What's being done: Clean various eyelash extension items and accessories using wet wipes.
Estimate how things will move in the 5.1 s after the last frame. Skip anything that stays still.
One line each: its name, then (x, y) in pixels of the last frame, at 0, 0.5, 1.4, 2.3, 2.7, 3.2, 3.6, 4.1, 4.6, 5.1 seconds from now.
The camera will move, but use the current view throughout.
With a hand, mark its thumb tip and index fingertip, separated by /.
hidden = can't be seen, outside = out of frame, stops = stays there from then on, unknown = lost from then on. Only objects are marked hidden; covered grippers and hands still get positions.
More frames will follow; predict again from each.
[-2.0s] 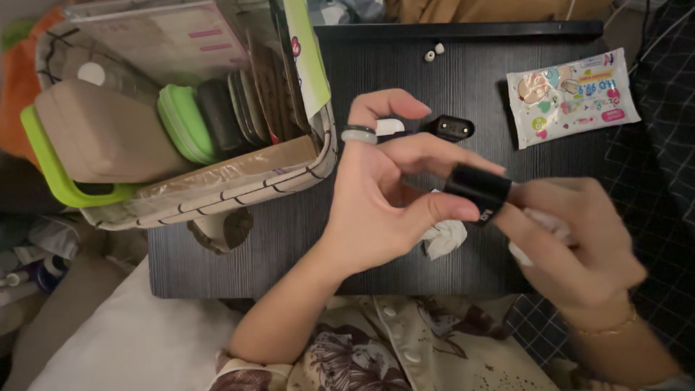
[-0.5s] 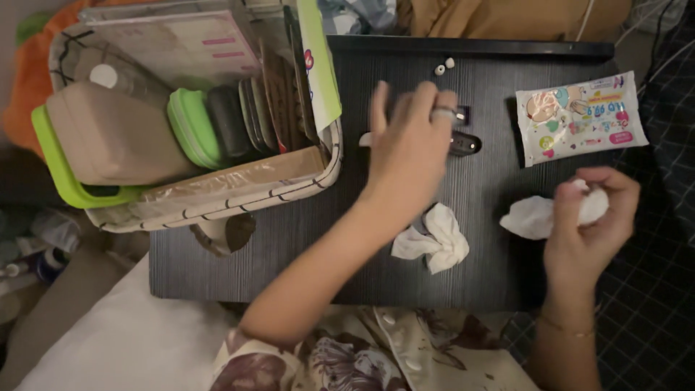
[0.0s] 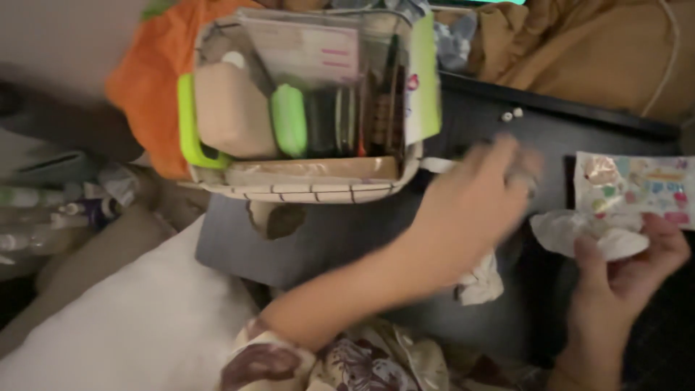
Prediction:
white wet wipe: (590, 234) (493, 224) (491, 221) (479, 207) (566, 154) (541, 187) (544, 213) (586, 204) (556, 277) (591, 287)
silver-gray vape pen with black tip: hidden hidden hidden hidden hidden hidden hidden (506, 198) (535, 242) (528, 258)
grid-patterned fabric storage basket: (309, 109) (309, 109) (309, 109) (335, 121) (314, 95) (330, 100) stops
left hand: (516, 195)/(522, 178) (287, 140)/(290, 111) (273, 160)/(217, 49) (350, 232)/(347, 213) (393, 170)/(396, 123) (431, 57)/(425, 36) (407, 34)/(418, 26) (467, 197)/(486, 159) (524, 236)/(542, 222) (520, 253)/(530, 232)
right hand: (581, 241)/(652, 219) (493, 235)/(527, 202) (495, 228)/(522, 197) (435, 224)/(424, 203) (475, 183)/(506, 137) (538, 195)/(579, 165) (544, 219)/(576, 186) (597, 217)/(633, 168) (531, 265)/(526, 236) (587, 290)/(559, 265)

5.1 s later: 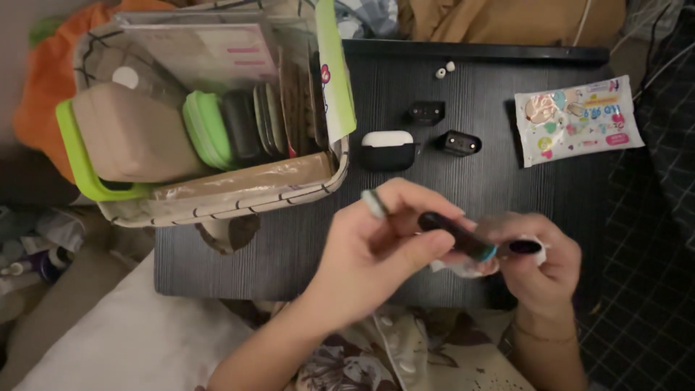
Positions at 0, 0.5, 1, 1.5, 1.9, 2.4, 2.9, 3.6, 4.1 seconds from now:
white wet wipe: (527, 251) (514, 245) (509, 254) (526, 216) (512, 213) (485, 201) (457, 230) (569, 208) (535, 203)
silver-gray vape pen with black tip: (460, 238) (459, 229) (460, 238) (464, 228) (461, 226) (479, 206) (426, 212) (505, 195) (501, 170)
left hand: (443, 241)/(450, 215) (445, 237)/(450, 216) (449, 242)/(458, 219) (462, 231)/(471, 221) (456, 232)/(461, 217) (465, 217)/(457, 200) (444, 223)/(442, 200) (461, 216)/(457, 193) (282, 119)/(275, 117)
right hand: (522, 256)/(497, 234) (476, 244)/(484, 222) (468, 250)/(493, 214) (511, 215)/(499, 190) (507, 212)/(501, 217) (476, 212)/(473, 202) (436, 233)/(429, 220) (552, 190)/(554, 187) (521, 193)/(532, 193)

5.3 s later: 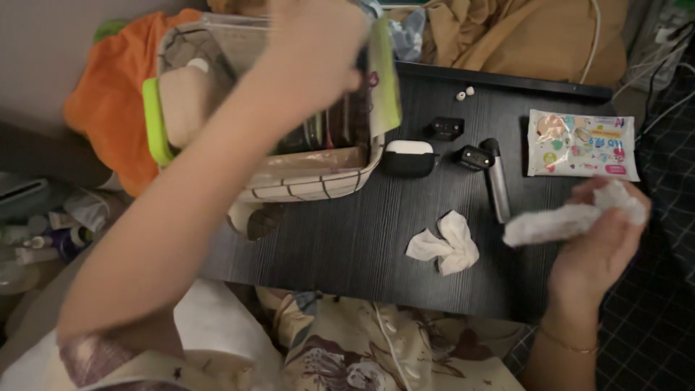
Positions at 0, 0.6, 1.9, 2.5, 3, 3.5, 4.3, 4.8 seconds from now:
white wet wipe: (576, 217) (449, 231) (490, 213) (481, 200) (473, 193) (468, 195) (529, 187) (490, 205)
white vape pen with black tip: hidden (443, 179) (457, 207) (471, 214) (464, 209) (462, 211) (459, 198) (466, 207)
left hand: (354, 80)/(354, 44) (444, 197)/(440, 167) (445, 204)/(438, 181) (457, 241)/(456, 239) (459, 240)/(457, 234) (457, 241)/(459, 224) (447, 227)/(458, 229) (459, 242)/(461, 237)
right hand: (618, 216)/(595, 199) (463, 218)/(455, 147) (530, 186)/(501, 168) (493, 190)/(469, 179) (482, 181)/(466, 153) (475, 190)/(470, 147) (511, 201)/(525, 180) (474, 200)/(486, 204)

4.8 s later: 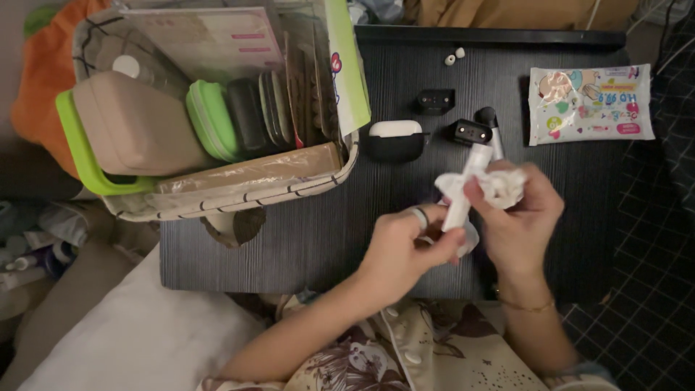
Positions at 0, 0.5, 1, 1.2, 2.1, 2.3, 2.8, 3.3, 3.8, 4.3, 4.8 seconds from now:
white wet wipe: (491, 188) (503, 181) (536, 163) (543, 171) (474, 216) (474, 229) (492, 163) (463, 219) (456, 218) (494, 196) (475, 219)
white vape pen with black tip: (465, 193) (464, 197) (464, 211) (460, 225) (430, 219) (441, 214) (426, 218) (447, 210) (445, 206) (443, 201) hidden
left hand: (459, 236)/(461, 228) (463, 241)/(464, 234) (450, 237)/(454, 230) (451, 245)/(453, 234) (438, 239)/(436, 214) (445, 226)/(433, 226) (436, 208)/(446, 199) (447, 223)/(442, 204) (442, 230)/(431, 223) (437, 211)/(450, 214) (451, 228)/(437, 224)
right hand: (472, 184)/(486, 188) (478, 177)/(482, 163) (531, 169)/(519, 159) (538, 184)/(533, 183) (462, 225)/(455, 224) (461, 234)/(439, 222) (506, 180)/(513, 134) (467, 195)/(465, 175) (458, 193)/(437, 193) (533, 168)/(429, 156) (475, 196)/(443, 196)

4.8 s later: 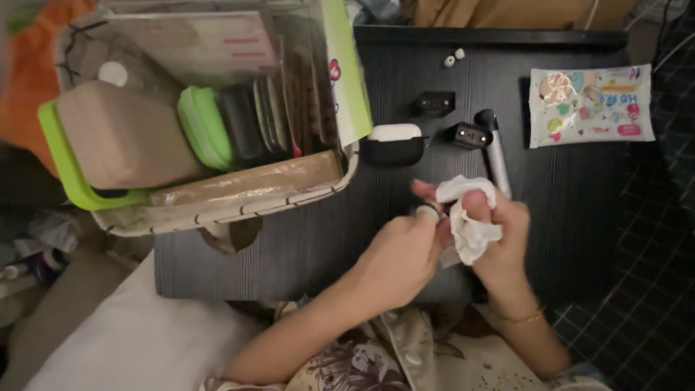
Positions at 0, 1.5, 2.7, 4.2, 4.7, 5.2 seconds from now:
white wet wipe: (470, 217) (518, 226) (532, 145) hidden (555, 271) (500, 220)
white vape pen with black tip: hidden (508, 200) (503, 136) stops
clear eyelash extension case: (190, 42) (190, 42) (190, 42) outside (503, 146) (463, 142)
left hand: (446, 227)/(433, 223) (507, 209)/(515, 181) (209, 238)/(170, 212) (304, 254)/(284, 195) (465, 189)/(465, 143) (440, 177)/(446, 152)
right hand: (469, 194)/(438, 194) (493, 226)/(501, 204) (513, 130)/(514, 116) unknown

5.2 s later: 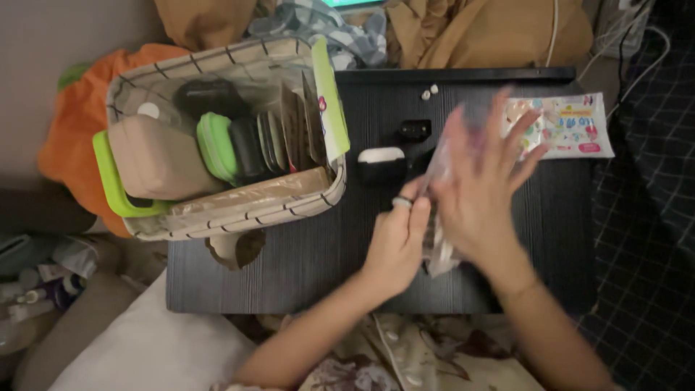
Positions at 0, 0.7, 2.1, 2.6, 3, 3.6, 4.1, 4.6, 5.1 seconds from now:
white wet wipe: (479, 238) (411, 181) (459, 191) hidden hidden hidden hidden hidden (511, 176)
clear eyelash extension case: (447, 168) (449, 198) (433, 180) (448, 185) (478, 185) (507, 183) (519, 186) (518, 188) (492, 181)
left hand: (424, 201)/(429, 178) (407, 209)/(410, 185) (455, 232)/(396, 148) (463, 251)/(422, 152) (434, 234)/(434, 165) (356, 190)/(438, 145) (374, 172)/(442, 159) (390, 179)/(460, 166) (397, 195)/(438, 157)
right hand: (438, 170)/(464, 108) (442, 202)/(427, 189) (457, 222)/(482, 203) (461, 287)/(460, 176) (508, 243)/(483, 181) (648, 209)/(609, 202) (643, 212)/(600, 195) (639, 212)/(599, 202) (489, 194)/(499, 189)

